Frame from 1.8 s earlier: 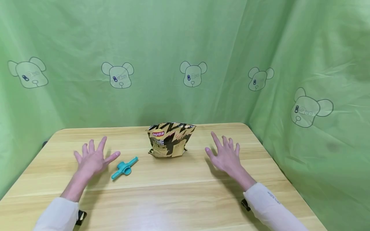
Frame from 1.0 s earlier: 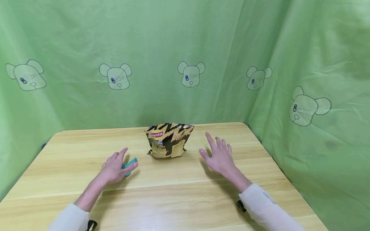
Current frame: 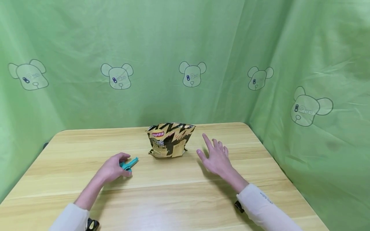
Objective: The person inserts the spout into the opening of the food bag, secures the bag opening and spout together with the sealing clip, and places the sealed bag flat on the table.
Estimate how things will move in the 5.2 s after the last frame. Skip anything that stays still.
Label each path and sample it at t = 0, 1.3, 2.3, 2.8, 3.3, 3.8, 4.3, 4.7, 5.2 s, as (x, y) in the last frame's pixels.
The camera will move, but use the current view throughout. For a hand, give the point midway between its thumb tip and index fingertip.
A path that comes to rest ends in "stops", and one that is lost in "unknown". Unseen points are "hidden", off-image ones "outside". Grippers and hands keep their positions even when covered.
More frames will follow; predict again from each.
teal capped pour spout: (125, 167) (128, 167) (159, 162) (164, 160) (168, 163) (167, 161) stops
teal hinged sealing clip: (127, 166) (130, 168) (162, 164) (167, 162) (167, 163) (166, 162) (166, 164) (166, 164) (169, 164)
left hand: (141, 164) (141, 166) (171, 162) (176, 160) (178, 154) (177, 155) (176, 156) (176, 158) (179, 160)

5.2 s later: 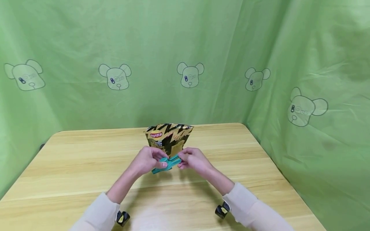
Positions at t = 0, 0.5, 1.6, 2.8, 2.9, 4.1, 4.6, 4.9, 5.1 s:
teal capped pour spout: (164, 160) (163, 159) (154, 161) (155, 160) (156, 160) (148, 139) (146, 123) (146, 122) (147, 125)
teal hinged sealing clip: (168, 165) (167, 167) (168, 176) stops
left hand: (177, 161) (175, 159) (165, 157) (166, 156) (166, 156) (159, 135) (156, 119) (155, 117) (157, 121)
right hand: (187, 155) (185, 158) (191, 166) (176, 119) (174, 117) (175, 125) stops

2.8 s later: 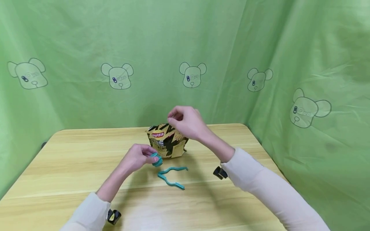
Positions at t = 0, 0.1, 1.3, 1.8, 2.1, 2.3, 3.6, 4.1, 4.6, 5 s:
teal capped pour spout: (157, 160) (157, 160) (150, 139) (148, 123) (147, 121) (149, 124) stops
left hand: (167, 156) (167, 156) (160, 135) (157, 119) (157, 117) (159, 121) (162, 126) stops

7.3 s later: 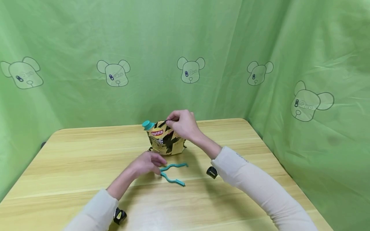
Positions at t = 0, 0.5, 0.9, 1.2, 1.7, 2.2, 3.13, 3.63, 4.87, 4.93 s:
teal hinged sealing clip: (171, 173) (171, 173) (172, 173) (171, 173) (163, 162) (145, 148) (130, 137) (129, 135) (138, 133) (139, 133)
left hand: (172, 168) (174, 174) (174, 175) (174, 174) (166, 163) (147, 149) (131, 140) (131, 139) (141, 136) (142, 136)

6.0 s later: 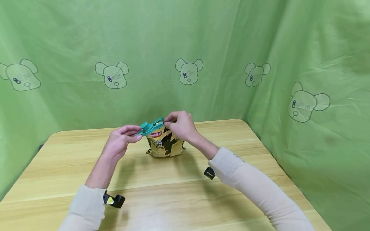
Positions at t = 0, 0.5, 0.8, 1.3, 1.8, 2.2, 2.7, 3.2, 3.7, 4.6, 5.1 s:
left hand: (152, 132) (152, 132) (152, 133) (153, 133) (155, 133) (154, 132) (154, 132) (154, 132) (163, 129) stops

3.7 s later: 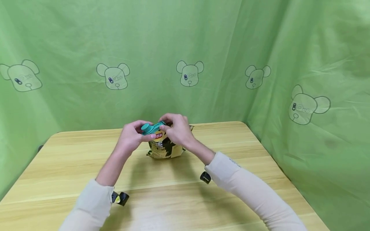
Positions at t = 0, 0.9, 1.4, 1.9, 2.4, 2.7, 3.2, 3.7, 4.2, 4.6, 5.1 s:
left hand: (164, 131) (164, 131) (164, 132) (164, 132) (165, 132) (164, 132) (164, 132) (162, 134) (160, 140) (162, 142) (161, 144)
right hand: (169, 124) (168, 124) (168, 125) (169, 125) (170, 126) (169, 126) (174, 126) (192, 129) (193, 136) (192, 138) (192, 140)

